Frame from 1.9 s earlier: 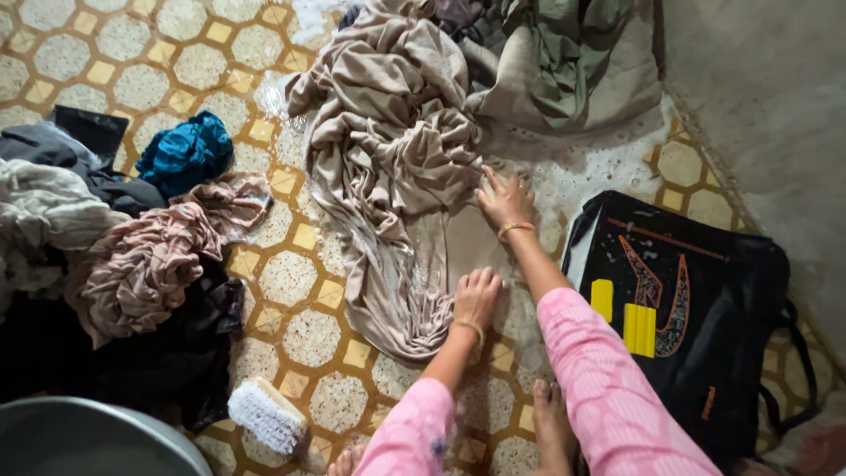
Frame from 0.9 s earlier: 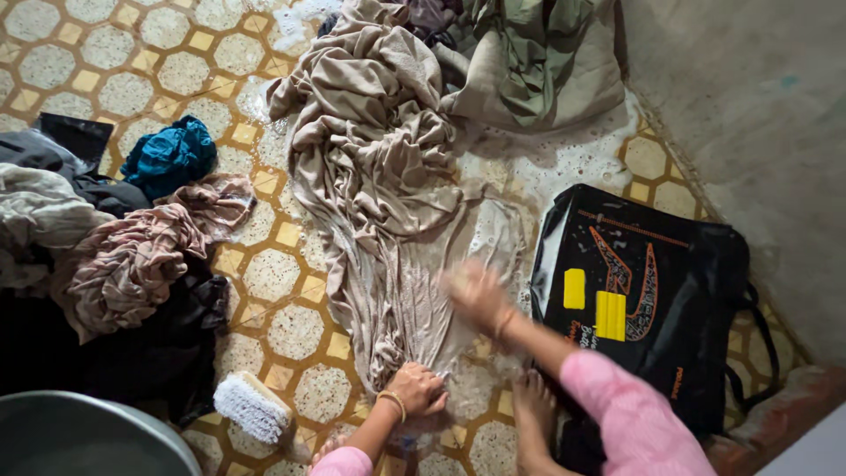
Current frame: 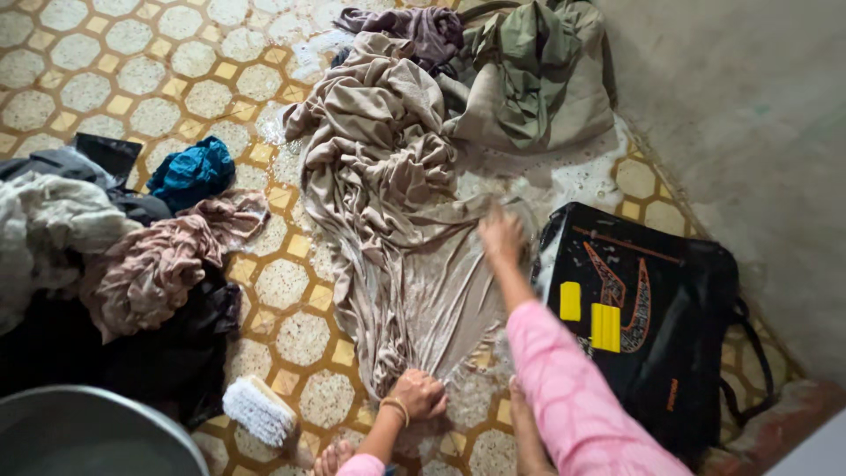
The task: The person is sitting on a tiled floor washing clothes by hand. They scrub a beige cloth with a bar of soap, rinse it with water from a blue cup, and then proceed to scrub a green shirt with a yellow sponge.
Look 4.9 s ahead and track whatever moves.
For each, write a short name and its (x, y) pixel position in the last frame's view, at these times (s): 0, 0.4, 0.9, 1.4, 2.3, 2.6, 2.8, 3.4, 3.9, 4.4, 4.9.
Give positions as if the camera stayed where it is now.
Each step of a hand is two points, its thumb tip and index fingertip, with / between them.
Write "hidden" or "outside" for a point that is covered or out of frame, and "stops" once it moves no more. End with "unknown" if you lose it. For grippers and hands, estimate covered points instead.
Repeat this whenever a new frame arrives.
beige cloth: (394, 212) (386, 242) (388, 307) (375, 253) (377, 223) (373, 198) (383, 216) (372, 237) (394, 344) stops
oval soap bar: hidden hidden hidden hidden (380, 316) (374, 218) (379, 243) (392, 313) (385, 352) (383, 368) (383, 363)
left hand: (446, 399)/(432, 394) (449, 353)/(443, 346) (445, 429)/(441, 401) (422, 354)/(437, 334) (455, 428)/(443, 410) (458, 421)/(445, 405) (463, 421)/(447, 403) (467, 390)/(448, 378) (246, 346)/(244, 348) outside (173, 443)/(175, 444)
right hand: (485, 220)/(501, 198) (451, 336)/(461, 311) (439, 354)/(435, 340) (420, 283)/(430, 257) (390, 315)/(369, 317) (376, 245)/(371, 220) (376, 355)/(355, 348) (393, 318)/(380, 289) (391, 345)/(385, 306) (381, 350)/(378, 314) (391, 353)/(391, 320)

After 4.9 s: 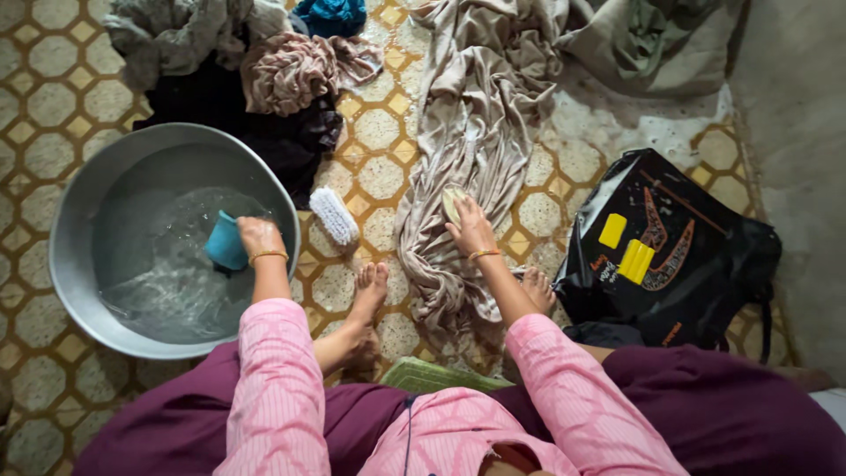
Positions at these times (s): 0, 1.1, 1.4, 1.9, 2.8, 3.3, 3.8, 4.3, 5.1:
beige cloth: (469, 145) (469, 145) (469, 145) (469, 145) (469, 145) (469, 145) (469, 145) (469, 145) (502, 101)
oval soap bar: (453, 206) (477, 217) (477, 217) (477, 217) (477, 217) (477, 217) (477, 217) (463, 197) (505, 141)
blue plastic cup: (229, 241) (442, 186) (474, 206) (471, 150) (542, 100) (497, 103) (422, 102) (186, 198) hidden
left hand: (263, 224)/(262, 228) (433, 201)/(433, 195) (484, 207)/(484, 194) (473, 172)/(467, 169) (496, 123)/(494, 122) (484, 88)/(483, 85) (442, 107)/(413, 69) (362, 163)/(336, 132) (470, 272)/(461, 263)
right hand: (448, 225)/(458, 199) (482, 172)/(474, 172) (480, 170)/(469, 168) (509, 137)/(494, 162) (554, 100)/(569, 106) (530, 115)/(518, 124) (500, 124)/(488, 123) (444, 225)/(453, 185) (495, 170)/(493, 155)

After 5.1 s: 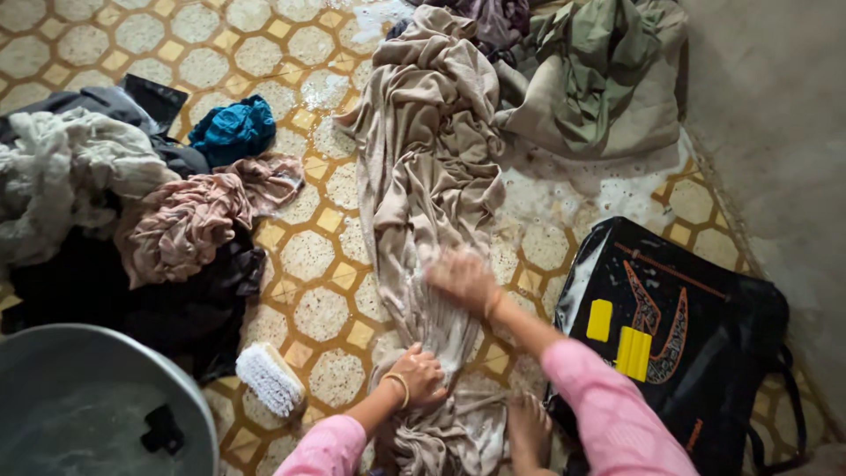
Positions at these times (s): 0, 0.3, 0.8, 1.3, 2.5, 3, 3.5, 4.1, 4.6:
beige cloth: (430, 212) (432, 208) (424, 207) (423, 195) (420, 227) (438, 208) (430, 211) (437, 211) (441, 210)
oval soap bar: (443, 267) hidden hidden hidden (416, 156) (451, 281) hidden hidden hidden
left hand: (444, 394)/(432, 382) (449, 385)/(436, 379) (449, 391)/(438, 387) (451, 392)/(437, 389) (411, 351)/(422, 320) (468, 348)/(467, 328) (462, 392)/(449, 380) (468, 387)/(456, 375) (476, 387)/(461, 379)
right hand: (443, 276)/(437, 264) (438, 263)/(433, 247) (402, 273)/(397, 252) (386, 239)/(384, 216) (429, 200)/(431, 172) (448, 299)/(444, 274) (433, 257)/(427, 237) (407, 294)/(393, 288) (382, 271)/(368, 265)

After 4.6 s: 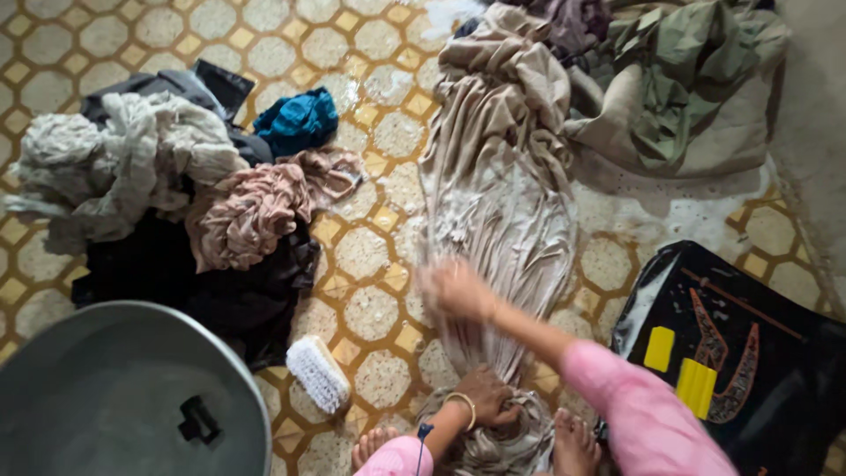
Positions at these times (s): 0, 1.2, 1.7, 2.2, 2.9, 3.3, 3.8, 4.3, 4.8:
beige cloth: (500, 225) (488, 227) (479, 241) (495, 233) (492, 225) (506, 212) (500, 237) (493, 242) (507, 237)
oval soap bar: hidden hidden (554, 213) (523, 260) (469, 340) hidden hidden hidden hidden
left hand: (519, 412)/(501, 401) (517, 408)/(501, 397) (451, 372)/(475, 326) (520, 358)/(505, 341) (493, 433)/(480, 408) (505, 432)/(490, 410) (504, 435)/(487, 410) (504, 433)/(490, 408) (513, 436)/(498, 411)
right hand: (435, 281)/(422, 275) (483, 335)/(473, 315) (538, 210)/(549, 184) (504, 277)/(505, 262) (465, 339)/(448, 330) (478, 253)/(477, 238) (454, 236)/(449, 226) (430, 222)/(425, 208) (444, 198)/(448, 177)

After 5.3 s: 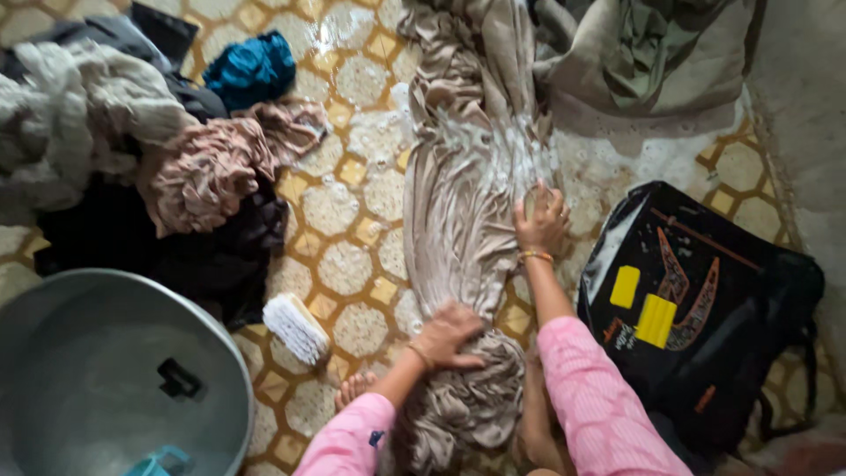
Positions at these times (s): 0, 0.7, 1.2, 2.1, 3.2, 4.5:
beige cloth: (469, 212) (478, 200) (476, 198) (472, 202) (475, 217) (444, 209)
oval soap bar: (537, 202) (538, 206) (539, 206) (534, 206) (523, 229) (493, 172)
left hand: (474, 357)/(469, 321) (494, 264)/(492, 252) (502, 253)/(492, 251) (490, 266)/(487, 265) (505, 286)/(491, 286) (482, 363)/(467, 357)
right hand: (518, 206)/(541, 184) (517, 207)/(540, 185) (518, 206)/(539, 184) (516, 206)/(537, 183) (498, 231)/(510, 205) (479, 191)/(476, 170)

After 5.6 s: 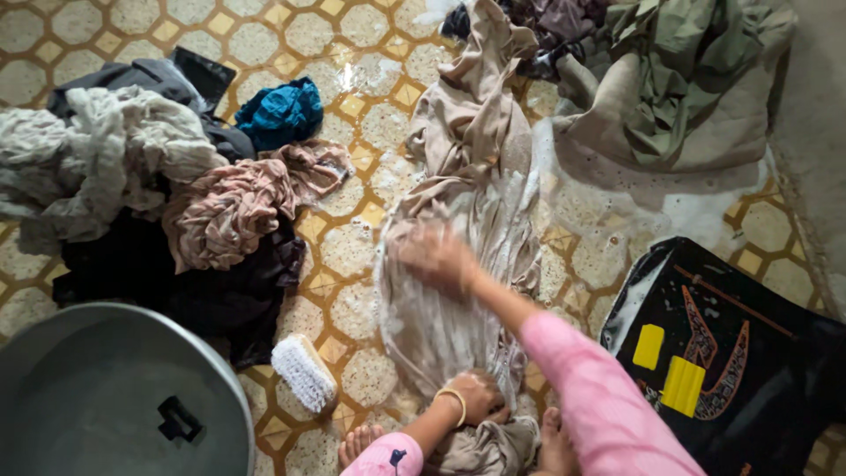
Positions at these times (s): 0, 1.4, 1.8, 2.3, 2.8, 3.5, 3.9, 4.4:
beige cloth: (465, 245) (474, 243) (474, 259) (458, 287) (470, 329) (445, 391) (454, 357) (449, 384)
oval soap bar: hidden (591, 256) (593, 261) (584, 272) stops
left hand: (507, 416)/(492, 406) (480, 226)/(467, 186) (477, 261)/(471, 254) (468, 330)/(454, 321) (469, 321)/(451, 310) (465, 330)/(451, 309) (468, 296)/(459, 292) (480, 304)/(466, 290)
right hand: (419, 263)/(401, 251) (571, 254)/(592, 237) (570, 253)/(590, 237) (458, 190)/(480, 163) (491, 294)/(497, 297) (455, 343)/(464, 332) (483, 289)/(490, 290) (489, 293)/(498, 291)

